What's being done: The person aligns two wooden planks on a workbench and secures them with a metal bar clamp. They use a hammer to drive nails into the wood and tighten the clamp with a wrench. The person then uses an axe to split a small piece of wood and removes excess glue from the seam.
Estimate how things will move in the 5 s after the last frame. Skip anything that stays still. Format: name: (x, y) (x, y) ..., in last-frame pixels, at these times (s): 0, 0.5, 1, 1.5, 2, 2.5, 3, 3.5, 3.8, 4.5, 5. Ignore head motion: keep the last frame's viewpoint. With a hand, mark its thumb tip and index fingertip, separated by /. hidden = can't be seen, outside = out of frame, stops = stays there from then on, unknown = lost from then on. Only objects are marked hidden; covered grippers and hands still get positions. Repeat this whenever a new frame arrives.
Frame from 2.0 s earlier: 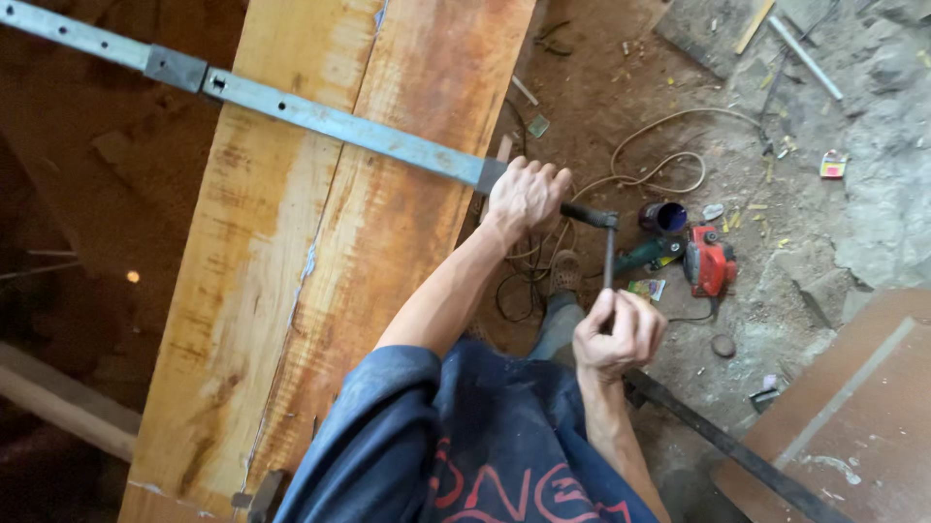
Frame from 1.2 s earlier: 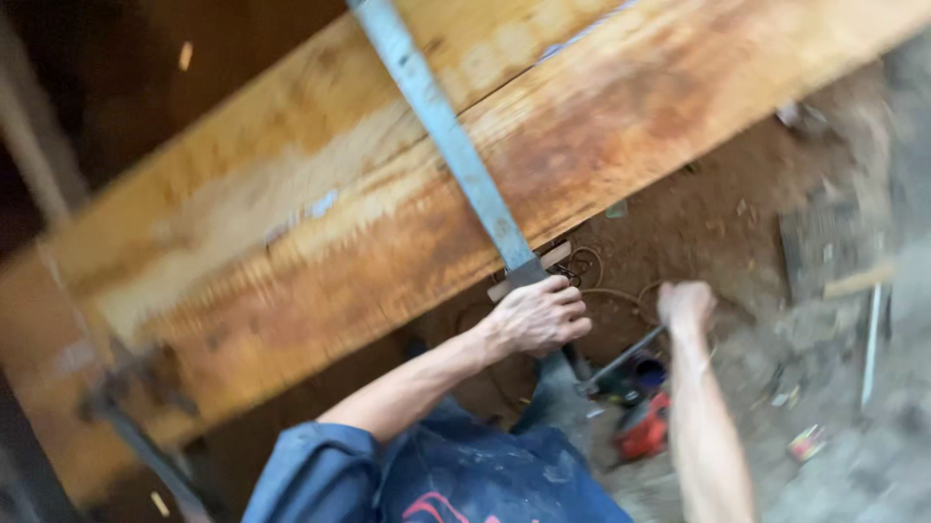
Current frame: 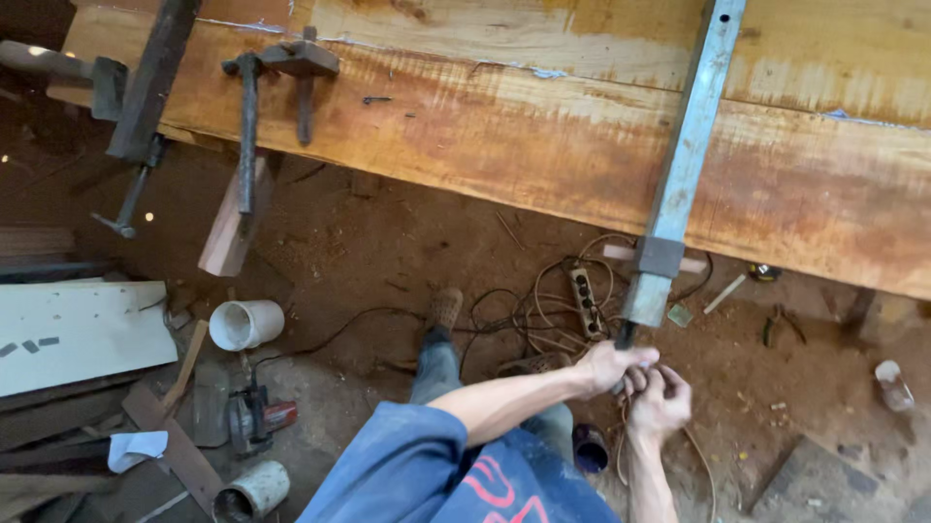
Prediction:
bar clamp's steel screw handle: (637, 378) (616, 375) (609, 391) (629, 377) (657, 410) (659, 415) (588, 383) (619, 381) (614, 383) (635, 394) (644, 402)
left hand: (649, 354)/(644, 373) (654, 344)/(655, 373) (635, 357)/(638, 371) (637, 371)/(635, 383) (615, 370)/(607, 372) (626, 376)/(625, 382) (624, 383)/(621, 385) (629, 350)/(635, 376) (640, 357)/(639, 385) (639, 390)/(615, 400) (621, 404)/(571, 396)
right hand: (658, 369)/(659, 367) (598, 378)/(614, 372) (594, 397)/(604, 391) (669, 389)/(672, 386) (758, 392)/(735, 416) (717, 394)/(706, 409) (575, 359)/(568, 363) (632, 395)/(647, 376) (610, 389)/(619, 381) (720, 390)/(716, 390) (725, 384)/(704, 387)

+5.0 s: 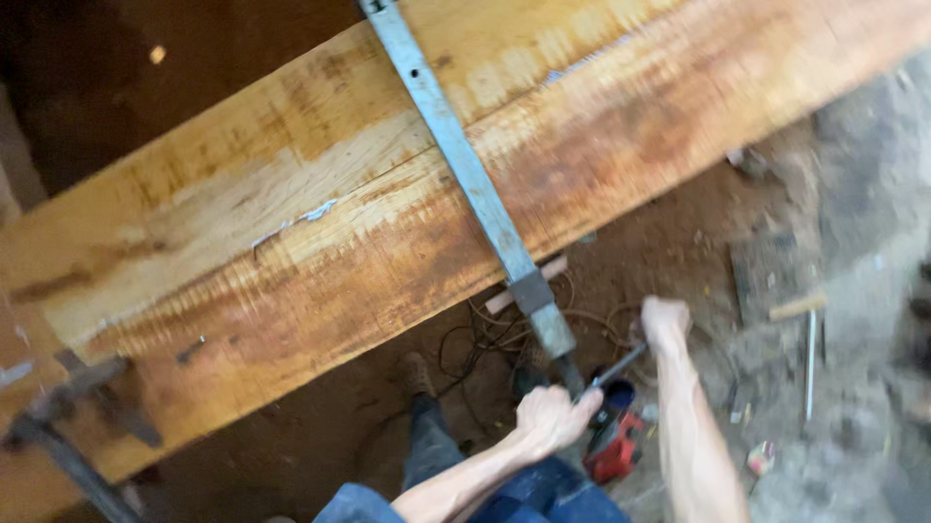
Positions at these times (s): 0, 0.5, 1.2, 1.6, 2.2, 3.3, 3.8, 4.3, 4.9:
bar clamp's steel screw handle: (614, 370) (599, 389) (567, 386) (552, 400) (610, 389) (590, 376) (599, 359) (590, 371) (587, 365)
left hand: (600, 399)/(562, 417) (577, 397)/(602, 377) (569, 404)/(570, 379) (577, 382)/(576, 386) (595, 332)/(599, 347) (592, 360)/(579, 375) (582, 367)/(551, 386) (563, 327)/(606, 348) (571, 363)/(593, 361)
right hand: (652, 300)/(641, 314) (621, 317)/(614, 318) (570, 338)/(572, 348) (514, 366)/(517, 373) (618, 430)/(610, 401) (651, 356)/(644, 365) (671, 307)/(663, 315) (656, 305)/(651, 315) (601, 305)/(602, 311)

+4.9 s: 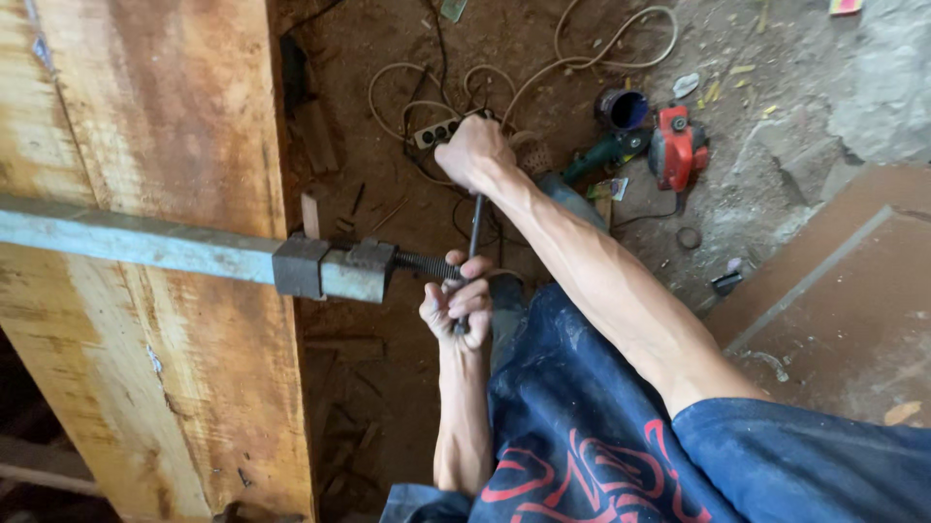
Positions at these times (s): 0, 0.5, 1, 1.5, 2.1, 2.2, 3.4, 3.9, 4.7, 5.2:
bar clamp's steel screw handle: (474, 240) (470, 262) (486, 257) (490, 258) (460, 242) (461, 244) (485, 222) (510, 194) (481, 251) (470, 253)
left hand: (424, 290)/(448, 260) (434, 255)/(446, 254) (455, 219)/(480, 224) (478, 212)/(500, 213) (458, 197)/(468, 223) (459, 194)/(476, 215) (474, 180)/(482, 191) (467, 195)/(472, 205) (314, 510)/(304, 510) (305, 516)/outside
right hand: (454, 149)/(463, 150) (438, 197)/(445, 207) (487, 313)/(473, 293) (448, 380)/(451, 382) (387, 330)/(409, 344) (382, 334)/(404, 348) (421, 277)/(433, 292) (463, 157)/(469, 163) (457, 286)/(459, 282) (402, 384)/(400, 367)

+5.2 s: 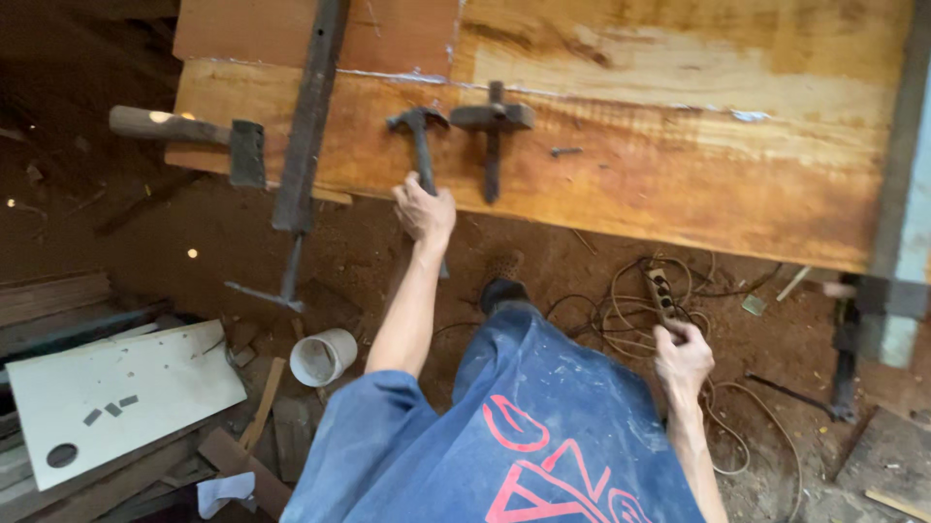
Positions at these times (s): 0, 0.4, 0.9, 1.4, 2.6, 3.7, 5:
claw hammer: (423, 167) (405, 155) (382, 140) (362, 187) (565, 216) (487, 103) (535, 80)
wooden marking gauge: (493, 121) (496, 122) (448, 78) (362, 71) (352, 76) stops
left hand: (440, 188)/(414, 172) (414, 189)/(402, 170) (394, 168)/(383, 153) (389, 203)/(370, 201) (511, 238)/(510, 228) (444, 107)/(437, 92) (417, 109)/(411, 106)
right hand: (661, 326)/(669, 321) (484, 160)/(515, 146) (450, 115)/(459, 102) (381, 109)/(393, 93) (558, 223)/(560, 205) (482, 124)/(494, 90) (424, 110)/(412, 70)

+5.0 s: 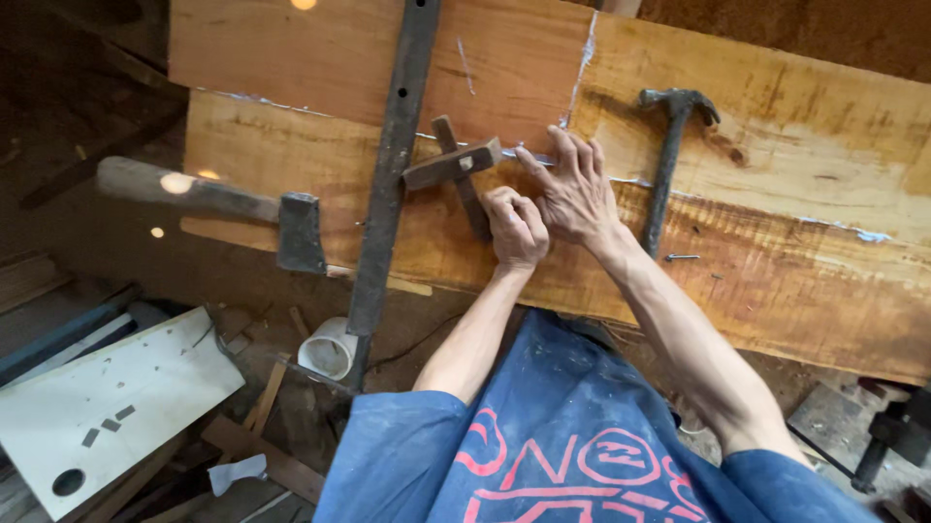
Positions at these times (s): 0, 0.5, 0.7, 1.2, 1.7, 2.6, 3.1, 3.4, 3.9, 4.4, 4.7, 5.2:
wooden-handled axe: (225, 200) (225, 200) (225, 200) (225, 200) (225, 200) (232, 198) (259, 191) (696, 316) outside outside (711, 379) (802, 417)
left hand: (522, 198)/(518, 197) (529, 196)/(523, 195) (531, 193)/(526, 192) (531, 195)/(526, 188) (544, 185)/(534, 178) (340, 223)/(300, 237) (327, 229)/(306, 226) (682, 440)/(677, 398) outside/(819, 505) (824, 309)/(866, 285) (824, 310)/(864, 289) (820, 292)/(848, 277)
right hand: (528, 198)/(521, 153) (578, 185)/(568, 150) (558, 179)/(562, 125) (570, 221)/(573, 172) (568, 246)/(571, 202) (569, 262)/(571, 230) (601, 338)/(606, 312) (718, 431)/(815, 428) (803, 508)/(798, 491) outside (718, 431)/(709, 424) (792, 406)/(795, 402)

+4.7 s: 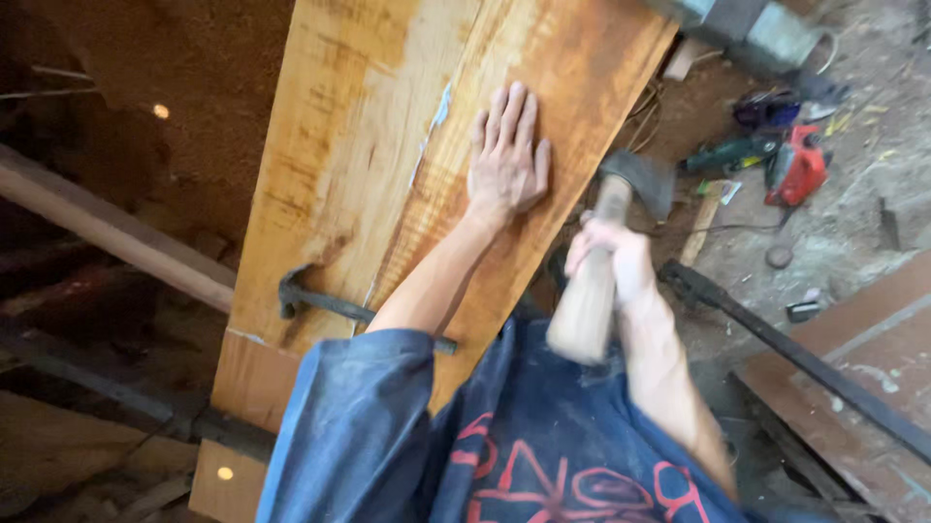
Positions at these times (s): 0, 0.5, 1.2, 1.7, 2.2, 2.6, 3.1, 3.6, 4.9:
wooden-handled axe: (608, 240) (634, 241) (527, 137) (510, 148) (530, 134) (556, 66) (571, 124) outside outside
left hand: (539, 142)/(525, 92) (524, 128)/(512, 96) (473, 176)/(450, 152) (472, 165)/(449, 141) (472, 172)/(447, 148) (466, 170)/(449, 145) (501, 114)/(484, 82) outside outside
right hand: (650, 282)/(643, 283) (613, 253)/(623, 228) (536, 173)/(547, 120) (514, 168)/(529, 137) (535, 161)/(553, 122) (543, 113)/(567, 85) (564, 151)/(578, 132) outside outside

